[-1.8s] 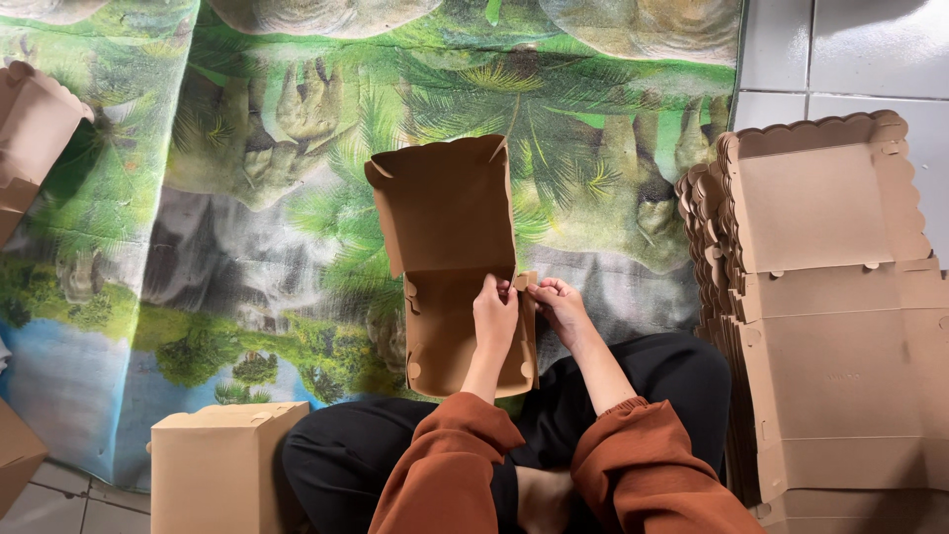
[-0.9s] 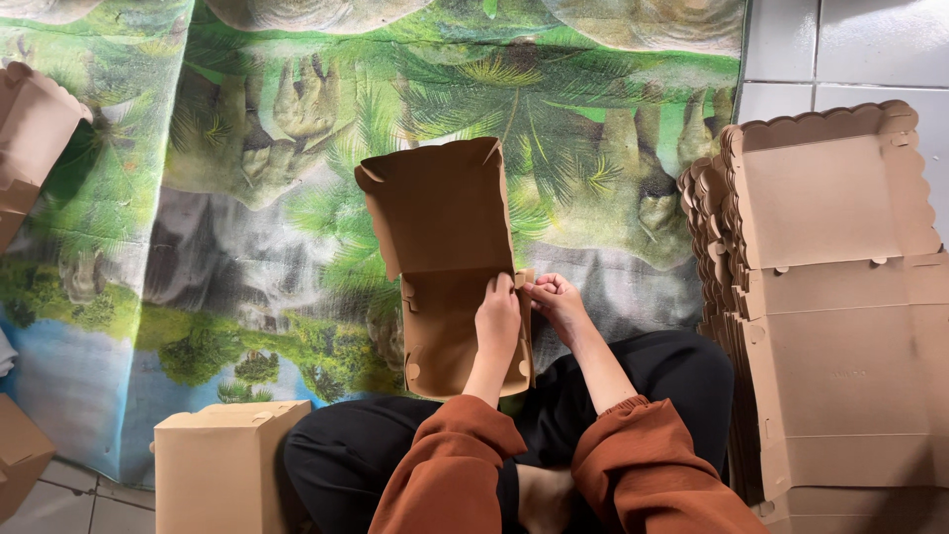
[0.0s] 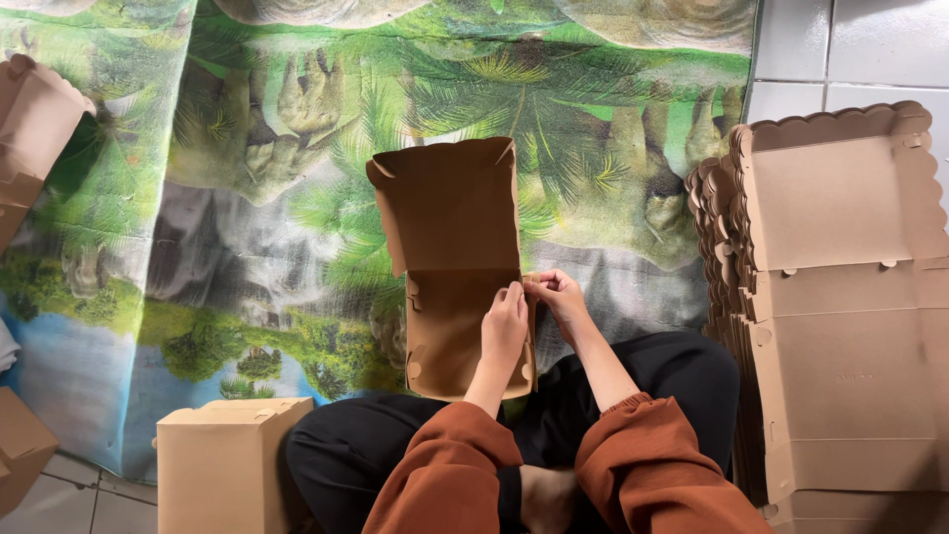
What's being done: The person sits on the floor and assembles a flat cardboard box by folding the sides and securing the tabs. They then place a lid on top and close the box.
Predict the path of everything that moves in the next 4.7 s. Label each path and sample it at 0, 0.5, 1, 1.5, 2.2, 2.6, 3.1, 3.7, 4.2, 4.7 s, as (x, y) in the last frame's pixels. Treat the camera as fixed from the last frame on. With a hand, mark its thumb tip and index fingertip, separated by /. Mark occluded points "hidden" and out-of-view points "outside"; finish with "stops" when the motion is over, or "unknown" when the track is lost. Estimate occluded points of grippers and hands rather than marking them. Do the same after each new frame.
brown cardboard box with scalloped lid: (457, 268) (451, 274) (450, 280) (448, 283) (457, 281) (455, 278) (465, 276) (462, 280) (479, 336) (478, 349)
left hand: (522, 297)/(522, 297) (515, 300)/(514, 299) (509, 304)/(497, 294) (507, 284)/(509, 287) (454, 322)/(451, 313) (420, 363)/(395, 346) (432, 376)/(420, 345) (451, 381)/(435, 348) (440, 377)/(442, 349) (431, 412)/(412, 385)
right hand: (518, 283)/(530, 278) (514, 281)/(520, 281) (517, 278)/(518, 285) (512, 290)/(522, 297) (515, 296)/(525, 305) (508, 297)/(521, 300) (490, 293)/(529, 260) (498, 228)/(514, 187) (535, 336)/(506, 314) (576, 416)/(543, 406)

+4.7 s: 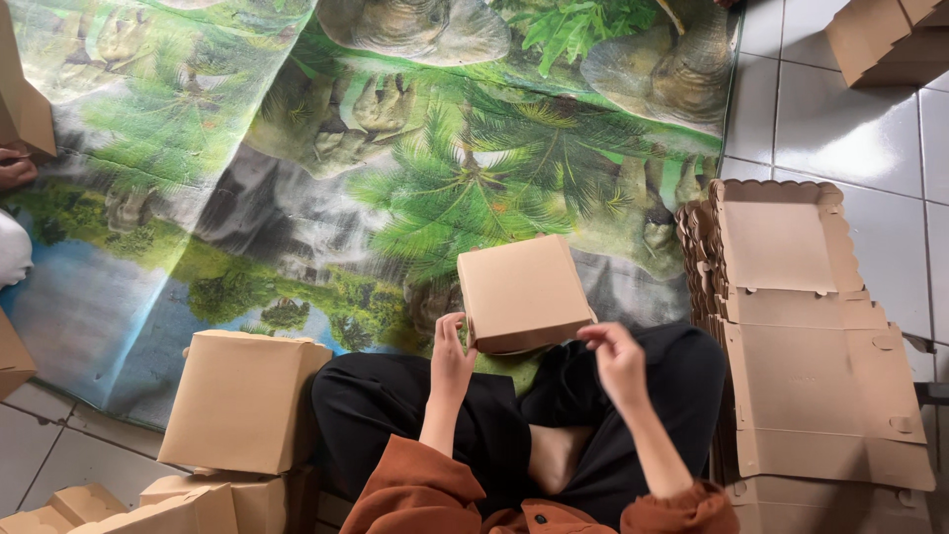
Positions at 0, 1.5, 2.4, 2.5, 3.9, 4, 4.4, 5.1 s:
brown cardboard box with scalloped lid: (523, 294) (553, 285) (552, 277) (551, 278) (549, 288) stops
left hand: (471, 348)/(463, 317) (522, 322)/(512, 310) (529, 316)/(518, 308) (528, 315)/(518, 309) (528, 336)/(529, 335) (528, 333)/(530, 333) stops
right hand: (605, 346)/(580, 333) (538, 327)/(546, 318) (541, 324)/(543, 323) (542, 325)/(544, 324) (540, 345)/(545, 348) (541, 340)/(544, 346) (532, 330)/(542, 337) (543, 328)/(555, 321)

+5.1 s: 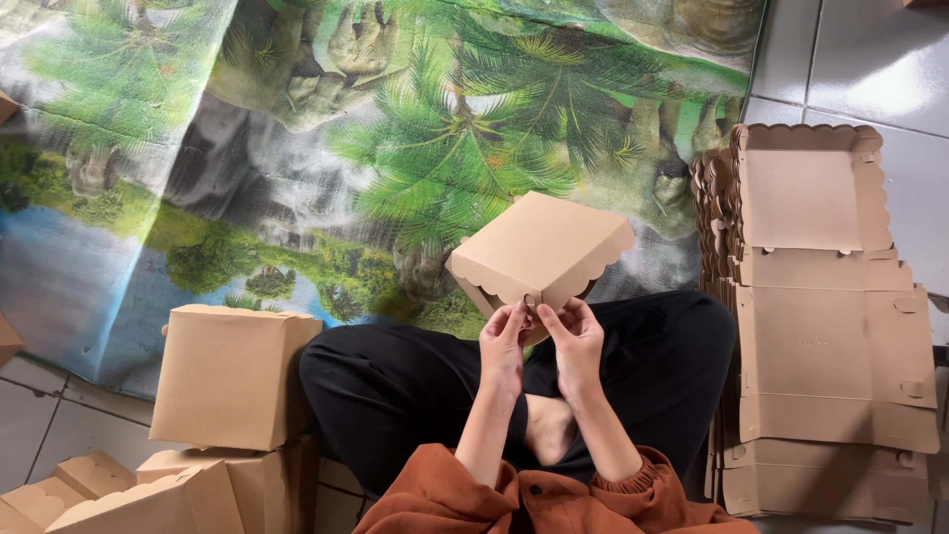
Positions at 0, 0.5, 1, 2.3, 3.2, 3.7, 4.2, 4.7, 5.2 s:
brown cardboard box with scalloped lid: (540, 258) (532, 258) (518, 260) (475, 261) (469, 268) (471, 270) (479, 268) (490, 265) (490, 267)
left hand: (525, 304)/(527, 311) (504, 304)/(508, 309) (475, 300)/(480, 301) (524, 323)/(478, 292) (495, 312)/(486, 313) (501, 310)/(492, 313) (514, 310)/(506, 310) (524, 306)/(517, 306) (529, 309)/(521, 309)
right hand: (538, 307)/(551, 298) (516, 313)/(531, 307) (599, 293)/(574, 292) (513, 308)/(516, 297) (512, 304)/(512, 300) (514, 304)/(516, 302) (523, 301)/(524, 299) (538, 296)/(540, 292) (536, 298)/(541, 296)

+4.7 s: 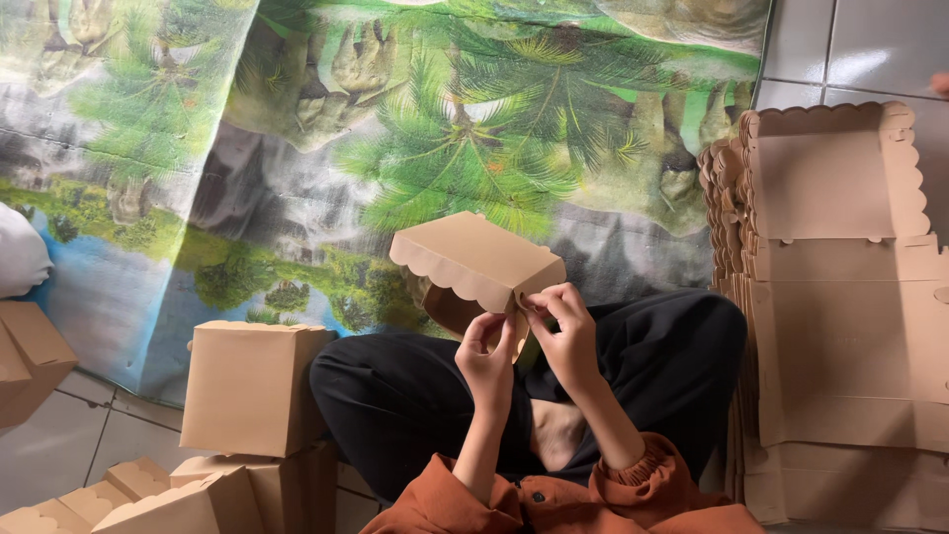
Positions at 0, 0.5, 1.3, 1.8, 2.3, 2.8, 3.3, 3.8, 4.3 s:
brown cardboard box with scalloped lid: (477, 276) (478, 278) (478, 278) (480, 276) (480, 276) (481, 278) (494, 280) stops
left hand: (513, 316)/(507, 315) (520, 318)/(512, 318) (523, 318)/(516, 319) (514, 326)/(520, 313) (515, 338)/(527, 313) (504, 341)/(497, 308) (393, 299)/(407, 299) (444, 301)/(434, 291) (455, 309)/(436, 294)
right hand: (526, 305)/(527, 301) (525, 307)/(530, 304) (536, 307)/(531, 307) (530, 314)/(531, 310) (535, 310)/(537, 310) (532, 316)/(534, 317) (552, 334)/(548, 335) (560, 346)/(539, 325) (544, 348)/(548, 328)

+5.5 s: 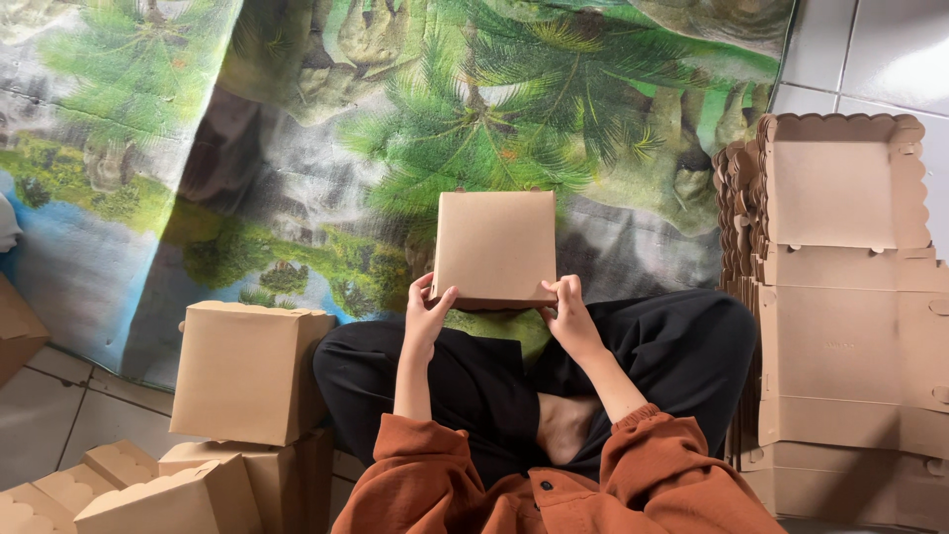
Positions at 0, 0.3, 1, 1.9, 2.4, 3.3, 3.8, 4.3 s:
left hand: (456, 287)/(431, 275) (458, 288)/(436, 276) (459, 289)/(437, 276) (485, 302)/(462, 289) (486, 303)/(463, 290) (455, 292)/(439, 285) (473, 293)/(443, 282) (467, 290)/(439, 283)
right hand: (540, 308)/(552, 294) (540, 305)/(555, 293) (539, 306)/(552, 292) (530, 300)/(574, 260) (536, 298)/(577, 262) (531, 303)/(565, 266) (538, 287)/(553, 267) (549, 281)/(545, 282)

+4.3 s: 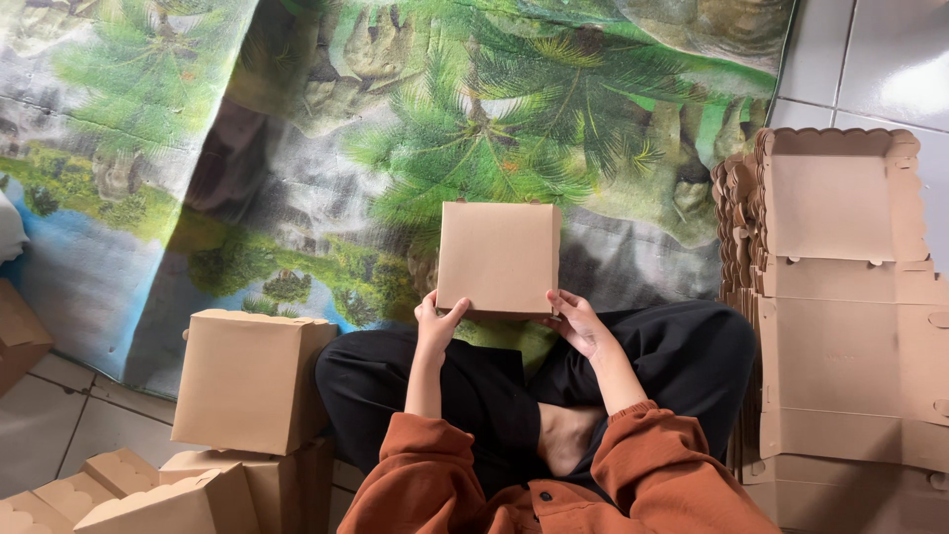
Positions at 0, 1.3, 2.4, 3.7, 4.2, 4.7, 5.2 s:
brown cardboard box with scalloped lid: (498, 260) (504, 256) (527, 242) (536, 267) stops
left hand: (467, 299)/(439, 292) (458, 288)/(454, 289) (464, 287)/(469, 281) (512, 331)/(509, 317) (501, 332)/(506, 328) (509, 332)/(508, 327) (519, 331)/(519, 322)
right hand: (547, 291)/(544, 292) (560, 281)/(564, 285) (587, 269)/(587, 278) (522, 331)/(523, 331) (525, 331)/(525, 331) (526, 331)/(524, 331) (528, 334)/(533, 337)

